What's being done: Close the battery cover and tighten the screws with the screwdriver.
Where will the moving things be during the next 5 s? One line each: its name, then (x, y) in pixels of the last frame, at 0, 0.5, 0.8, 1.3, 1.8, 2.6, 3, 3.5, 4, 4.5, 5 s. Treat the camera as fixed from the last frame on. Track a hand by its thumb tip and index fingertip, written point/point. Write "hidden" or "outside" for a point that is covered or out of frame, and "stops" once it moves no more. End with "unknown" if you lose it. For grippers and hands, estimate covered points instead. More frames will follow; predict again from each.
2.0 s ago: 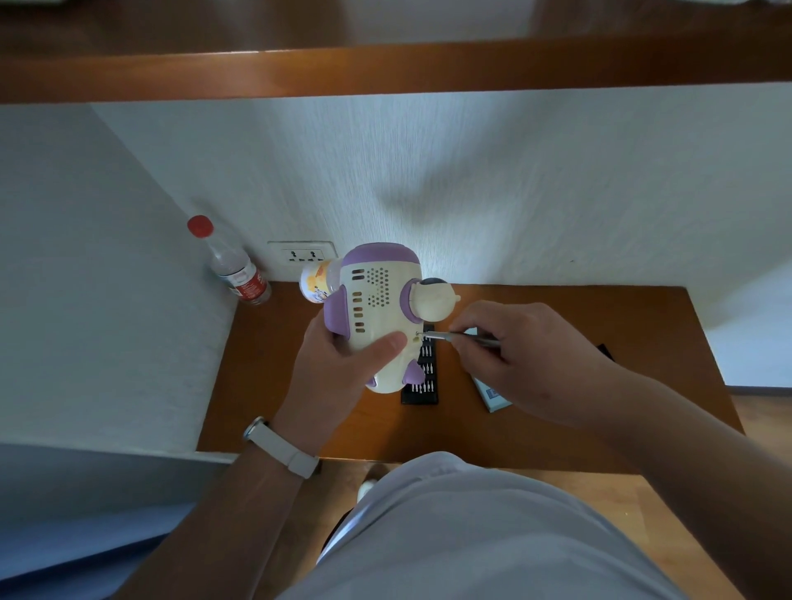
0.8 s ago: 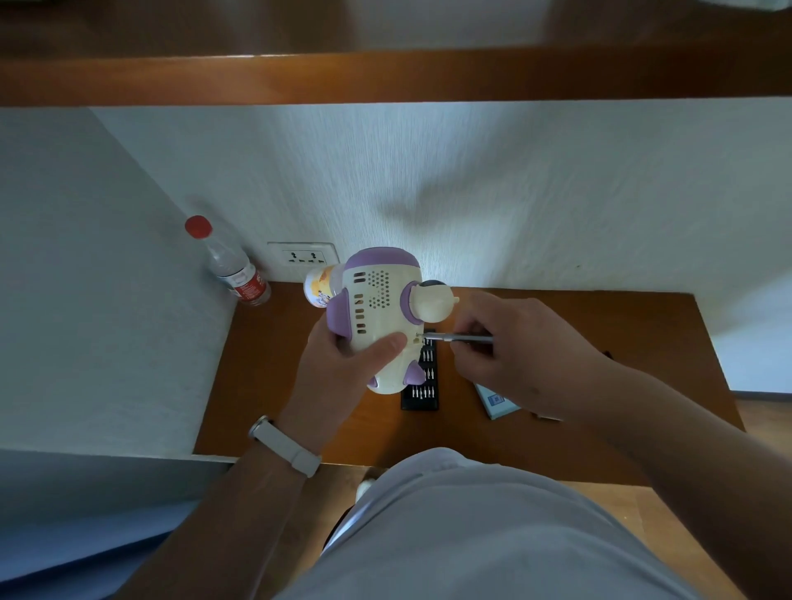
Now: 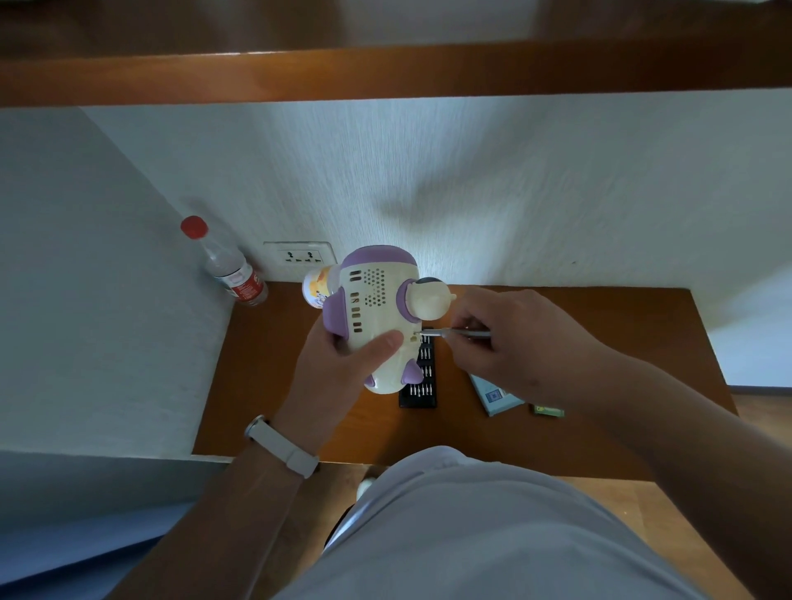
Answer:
white and purple toy bubble gun: (375, 313) (389, 313) (401, 312) (410, 314) (419, 312) (440, 308) (434, 299) (434, 303) (439, 307) (442, 309) (438, 319)
silver screwdriver: (465, 333) (477, 337) (489, 340) (502, 343) (515, 343) (532, 333) (537, 329) (534, 324) (538, 332) (545, 334) (536, 344)
left hand: (395, 339)/(376, 301) (408, 337)/(391, 305) (419, 338)/(400, 304) (428, 342)/(410, 301) (447, 341)/(418, 300) (457, 336)/(445, 304) (455, 328)/(436, 287) (456, 333)/(436, 293) (459, 338)/(441, 299) (460, 339)/(444, 300) (458, 346)/(438, 308)
right hand: (446, 332)/(454, 336) (464, 340)/(469, 340) (471, 335)/(483, 346) (487, 341)/(506, 354) (501, 342)/(517, 345) (514, 333)/(528, 334) (519, 338)/(532, 333) (518, 325)/(532, 342) (521, 333)/(531, 333) (529, 339)/(531, 327) (508, 336)/(531, 345)

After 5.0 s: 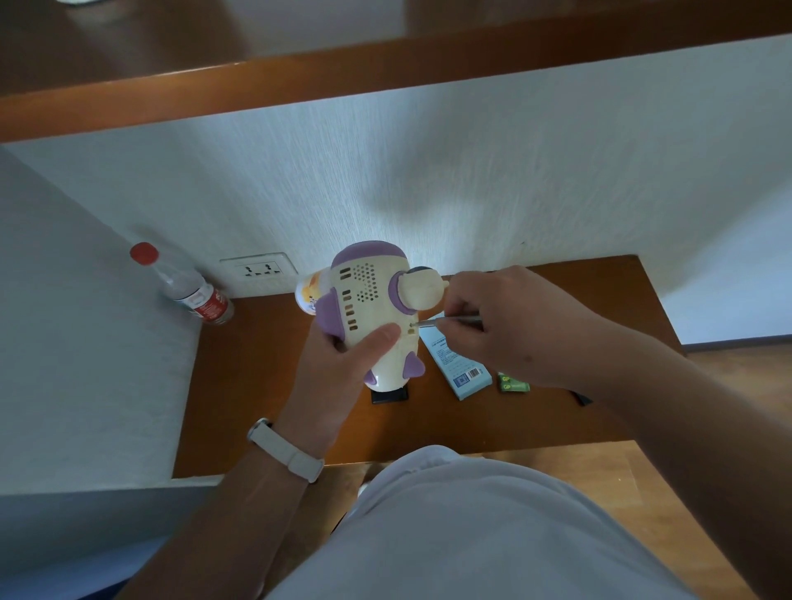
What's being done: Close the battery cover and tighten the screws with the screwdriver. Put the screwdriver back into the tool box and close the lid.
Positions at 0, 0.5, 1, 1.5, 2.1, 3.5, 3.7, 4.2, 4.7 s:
white and purple toy bubble gun: (369, 309) (351, 321) (300, 341) (290, 346) stops
silver screwdriver: (459, 320) (427, 332) (378, 350) (371, 353) (377, 355) (370, 362) (358, 370) (350, 369) (356, 378)
left hand: (392, 332)/(376, 300) (360, 334)/(347, 313) (313, 352)/(302, 349) (307, 349)/(293, 353) (296, 348)/(283, 349) (364, 346)/(377, 350) (355, 349)/(367, 352) (348, 358)/(357, 357) (355, 367)/(357, 364)
right hand: (434, 316)/(454, 322) (411, 331)/(425, 344) (389, 352)/(385, 368) (381, 357)/(366, 367) (385, 358)/(376, 371) (373, 338)/(369, 342) (362, 338)/(360, 340) (362, 340)/(357, 344) (396, 335)/(392, 337)

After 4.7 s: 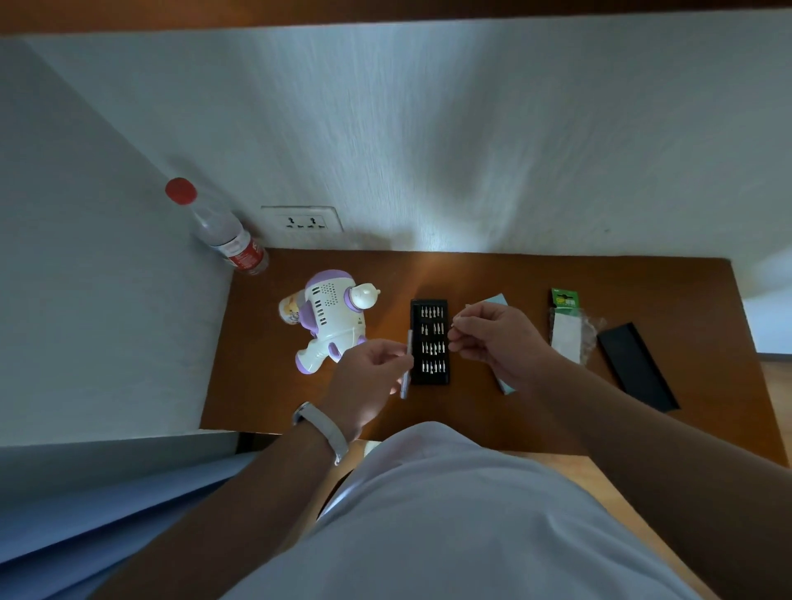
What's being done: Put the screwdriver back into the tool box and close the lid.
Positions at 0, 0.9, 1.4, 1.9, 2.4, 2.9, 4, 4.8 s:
silver screwdriver: (407, 364) (415, 336) (414, 332) (415, 335) (416, 334) (477, 349) (566, 352) (553, 342)
black screwdriver bit tray: (429, 341) (429, 341) (429, 341) (429, 341) (431, 342) (493, 345) (580, 349) (566, 337)
black tool box lid: (637, 367) (637, 367) (637, 367) (637, 367) (637, 367) (637, 367) (628, 354) (638, 356)
left hand: (407, 352)/(410, 349) (414, 336)/(413, 342) (422, 331)/(411, 339) (412, 339)/(409, 335) (420, 337)/(410, 335) (483, 342)/(477, 333) (574, 345)/(567, 336) (558, 333)/(548, 323)
right hand: (456, 322)/(451, 323) (432, 330)/(432, 333) (429, 329)/(437, 323) (429, 330)/(444, 330) (433, 331)/(448, 327) (494, 326)/(506, 319) (617, 381)/(645, 364) (641, 351)/(618, 350)

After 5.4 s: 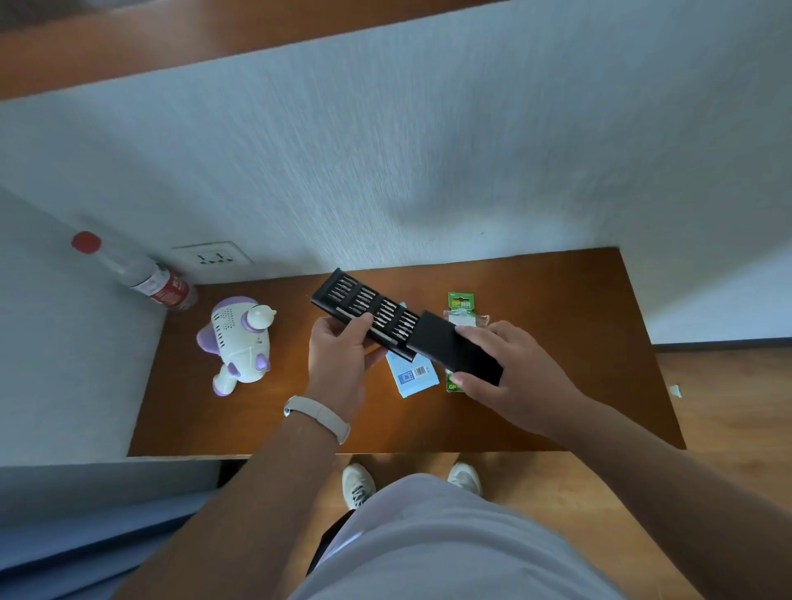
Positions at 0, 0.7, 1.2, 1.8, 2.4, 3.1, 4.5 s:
silver screwdriver: (369, 329) (371, 331) (380, 331) (382, 352) (383, 367) hidden hidden
black screwdriver bit tray: (369, 314) (374, 314) (390, 317) (383, 334) (381, 347) (396, 349) (342, 344)
black tool box lid: (455, 349) (454, 356) (453, 345) (453, 341) (458, 349) (408, 349) (341, 344)
green and white battery package: (462, 314) (462, 314) (462, 314) (462, 314) (462, 314) (462, 314) (458, 342)
left hand: (364, 314)/(354, 310) (368, 315)/(358, 310) (402, 329)/(391, 315) (366, 317)/(360, 300) (364, 334)/(358, 316) (397, 340)/(378, 315) (344, 334)/(347, 324)
right hand: (455, 374)/(457, 327) (453, 387)/(453, 330) (454, 376)/(449, 325) (459, 370)/(452, 318) (473, 333)/(488, 323) (427, 341)/(437, 325) (453, 374)/(473, 369)

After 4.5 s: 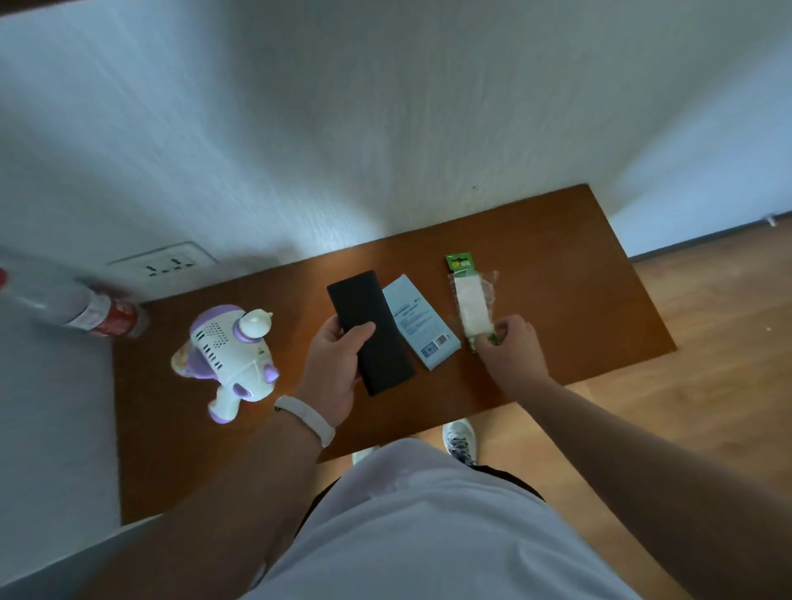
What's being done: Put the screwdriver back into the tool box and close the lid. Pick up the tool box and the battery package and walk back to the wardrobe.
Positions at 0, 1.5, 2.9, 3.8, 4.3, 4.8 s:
black screwdriver bit tray: (370, 333) (340, 354) (342, 333) (678, 363) outside outside
black tool box lid: (370, 333) (340, 354) (342, 333) (678, 363) outside outside
green and white battery package: (471, 303) (407, 311) (429, 300) outside outside outside
light blue cardboard box: (421, 322) (421, 322) (418, 320) outside outside outside
left hand: (373, 321)/(369, 310) (338, 344)/(332, 329) (339, 320)/(342, 305) (694, 350)/(692, 335) outside outside
right hand: (479, 336)/(493, 327) (417, 348)/(447, 325) (419, 344)/(440, 337) outside outside outside

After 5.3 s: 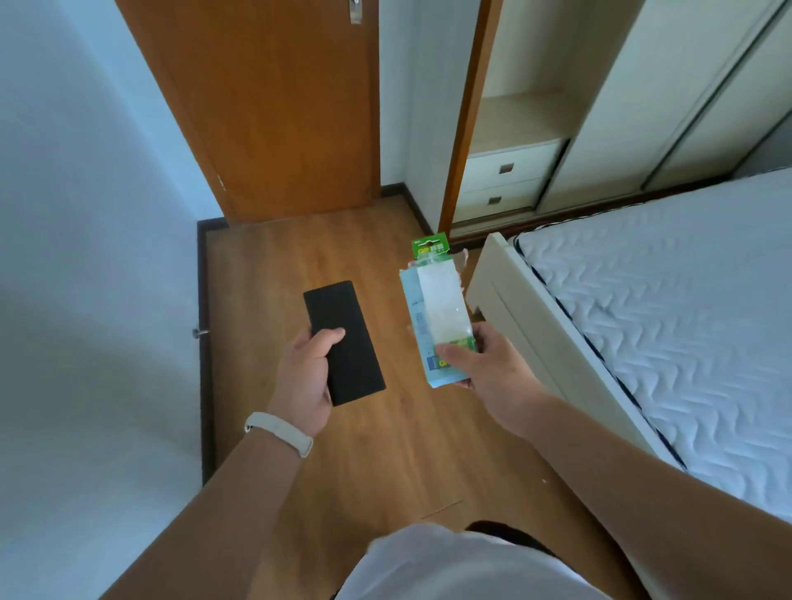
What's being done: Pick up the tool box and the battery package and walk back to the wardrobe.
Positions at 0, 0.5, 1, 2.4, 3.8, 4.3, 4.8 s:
black screwdriver bit tray: (345, 343) (386, 251) (442, 168) (455, 66) (541, 34) (550, 35) (552, 30)
black tool box lid: (345, 343) (386, 251) (442, 168) (455, 66) (541, 34) (550, 35) (552, 30)
green and white battery package: (444, 301) (471, 221) (505, 145) (508, 69) (576, 32) (586, 32) (583, 21)
light blue cardboard box: (422, 327) (452, 239) (487, 160) (492, 80) (561, 40) (572, 40) (574, 31)
left hand: (344, 330)/(347, 320) (387, 240)/(388, 241) (443, 156)/(442, 161) (458, 56)/(458, 61) (545, 25)/(545, 32) (554, 27)/(552, 33) (553, 24)/(551, 27)
right hand: (437, 348)/(448, 335) (459, 248)/(467, 250) (492, 167)/(500, 169) (492, 82)/(501, 89) (561, 41)/(568, 47) (575, 40)/(578, 47) (581, 29)/(578, 38)

